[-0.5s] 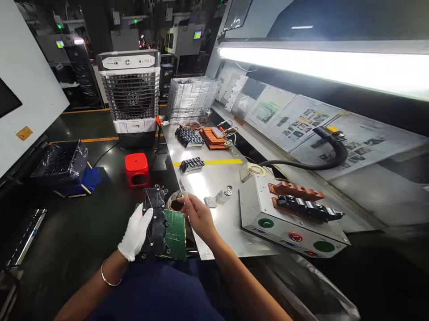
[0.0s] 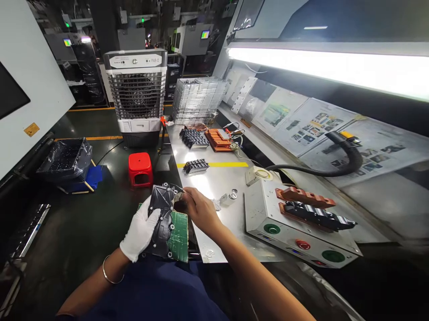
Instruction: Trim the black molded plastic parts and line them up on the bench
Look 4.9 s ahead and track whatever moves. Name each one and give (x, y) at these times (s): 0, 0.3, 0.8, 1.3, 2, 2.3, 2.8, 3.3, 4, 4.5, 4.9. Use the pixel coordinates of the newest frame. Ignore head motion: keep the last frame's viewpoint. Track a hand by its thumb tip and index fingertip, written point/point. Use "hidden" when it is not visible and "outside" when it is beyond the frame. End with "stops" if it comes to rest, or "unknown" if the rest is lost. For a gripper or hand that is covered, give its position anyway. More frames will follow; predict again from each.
black molded plastic part: (162, 221) (160, 220) (161, 220) (161, 221) (161, 225) (158, 223) (160, 226) (157, 221) (155, 225) stops
thin metal trimming knife: (185, 193) (185, 194) (193, 196) (195, 196) (195, 196) (195, 199) (195, 199) (191, 208) stops
right hand: (185, 194)/(179, 193) (180, 191)/(182, 197) (177, 189)/(182, 196) (178, 188)/(184, 196) (178, 189)/(187, 197) (179, 193)/(186, 199) (179, 192)/(187, 199) (172, 207)/(182, 212) (172, 211)/(185, 213) (173, 209)/(184, 212) (174, 212)/(187, 216)

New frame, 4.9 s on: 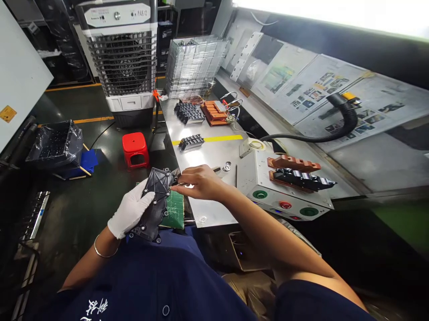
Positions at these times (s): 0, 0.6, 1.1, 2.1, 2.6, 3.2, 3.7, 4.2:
black molded plastic part: (155, 204) (152, 201) (152, 197) (152, 211) (151, 181) (145, 186) (149, 192) (146, 176)
thin metal trimming knife: (190, 179) (188, 186) (185, 190) (176, 183) (182, 187) (159, 195) (176, 179) (173, 191)
left hand: (154, 192)/(155, 176) (150, 189)/(149, 174) (148, 187)/(145, 171) (161, 203)/(168, 193) (155, 193)/(159, 186) (140, 182)/(142, 170) (148, 187)/(146, 176) (149, 172)/(148, 169)
right hand: (171, 188)/(185, 190) (171, 190)/(182, 193) (168, 187)/(176, 191) (167, 192)/(173, 194) (171, 186)/(170, 182) (158, 196)/(156, 195) (174, 181)/(171, 181) (160, 189)/(167, 179)

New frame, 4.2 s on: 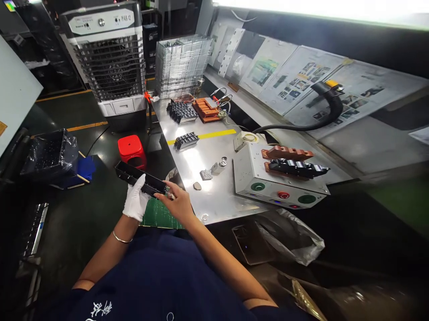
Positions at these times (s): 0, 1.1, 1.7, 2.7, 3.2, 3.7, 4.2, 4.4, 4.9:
black molded plastic part: (142, 181) (128, 169) (151, 182) (170, 206) (162, 218) (167, 218) (168, 216) (168, 217) (174, 202)
thin metal trimming knife: (170, 193) (171, 192) (181, 183) (198, 181) (202, 196) (204, 189) (196, 190) (195, 193) (204, 203)
left hand: (144, 176)/(143, 173) (139, 167)/(124, 161) (158, 181)/(148, 174) (179, 203)/(177, 192) (172, 211)/(176, 207) (176, 208)/(175, 223) (181, 210)/(180, 205) (182, 211)/(181, 204) (171, 213)/(164, 187)
right hand: (157, 193)/(163, 182) (168, 194)/(167, 194) (177, 183)/(174, 183) (191, 178)/(188, 179) (198, 199)/(194, 196) (204, 184)/(197, 187) (194, 189)/(191, 201) (194, 192)/(190, 201) (195, 210)/(200, 206)

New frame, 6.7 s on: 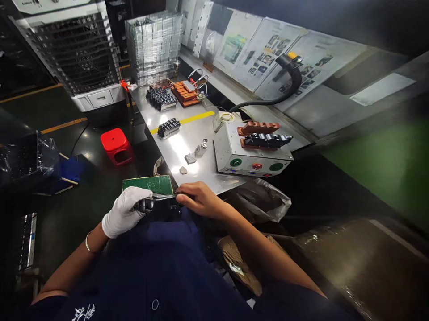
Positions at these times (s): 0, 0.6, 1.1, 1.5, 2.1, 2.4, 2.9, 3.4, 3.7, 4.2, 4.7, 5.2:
black molded plastic part: (153, 205) (156, 204) (149, 198) (151, 211) (152, 208) (152, 209) (153, 206) (152, 207) (153, 203) (137, 182) (141, 185) (140, 186)
thin metal trimming knife: (173, 194) (184, 192) (186, 185) (176, 198) (178, 195) (178, 195) (176, 194) (176, 196) (176, 190) (165, 192) (163, 180) (161, 177)
left hand: (146, 206)/(151, 199) (147, 210)/(146, 195) (148, 207)/(142, 189) (148, 207)/(156, 195) (151, 202)/(158, 190) (151, 203)/(158, 192) (150, 201)/(159, 189) (151, 202)/(159, 190) (154, 202)/(158, 188) (141, 181)/(143, 177) (143, 183)/(146, 180) (140, 184)/(144, 181)
right hand: (175, 195)/(186, 203) (171, 221)/(176, 197) (168, 208)/(182, 194) (172, 215)/(181, 207) (171, 213)/(180, 198) (171, 214)/(178, 200) (168, 208)/(174, 199) (169, 209)/(185, 203) (171, 197)/(175, 197) (154, 187)/(158, 192) (162, 181)/(160, 182) (162, 174)/(160, 177)

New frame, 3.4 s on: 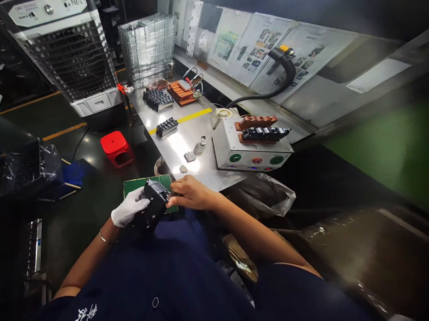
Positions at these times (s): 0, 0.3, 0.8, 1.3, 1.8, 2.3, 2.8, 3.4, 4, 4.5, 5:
black molded plastic part: (151, 206) (152, 202) (136, 182) (140, 185) (139, 186) (139, 186) (137, 184) (135, 183) (134, 184) (134, 183) (136, 180)
thin metal trimming knife: (173, 193) (173, 187) (164, 190) (161, 179) (159, 176) (157, 176) (155, 174) (152, 175) (157, 193) (158, 187) (156, 177)
left hand: (150, 200)/(157, 189) (153, 201)/(156, 187) (140, 181)/(142, 177) (142, 183)/(145, 180) (139, 184)/(143, 181) (132, 180)/(141, 178) (133, 181)/(137, 176) (131, 179)/(135, 174) (137, 185)/(139, 179) (136, 182)/(139, 176) (135, 179)/(141, 174)
right hand: (166, 207)/(183, 200) (168, 195)/(173, 195) (153, 187)/(157, 191) (160, 180)/(159, 182) (160, 174)/(159, 177) (157, 178)/(155, 181) (155, 174)/(154, 176) (152, 175)/(151, 178) (155, 206)/(166, 200) (151, 195)/(166, 192) (153, 185)/(163, 187)

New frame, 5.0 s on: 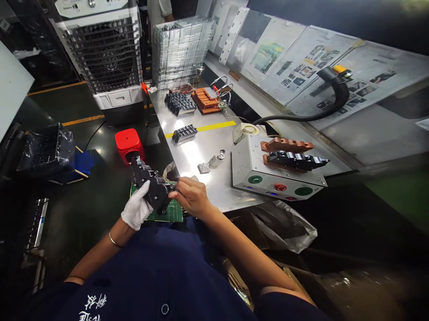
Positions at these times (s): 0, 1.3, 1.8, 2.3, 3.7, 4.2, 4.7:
black molded plastic part: (149, 184) (152, 182) (151, 183) (151, 184) outside outside (386, 320)
thin metal trimming knife: (172, 185) (162, 191) (159, 191) (160, 192) outside outside outside
black molded plastic part: hidden hidden hidden hidden outside outside (361, 177)
left hand: (148, 182)/(155, 179) (145, 172)/(157, 180) unknown
right hand: (168, 194)/(177, 197) (163, 193)/(162, 194) (160, 192)/(159, 196) (162, 193)/(161, 197) outside/(332, 316) unknown

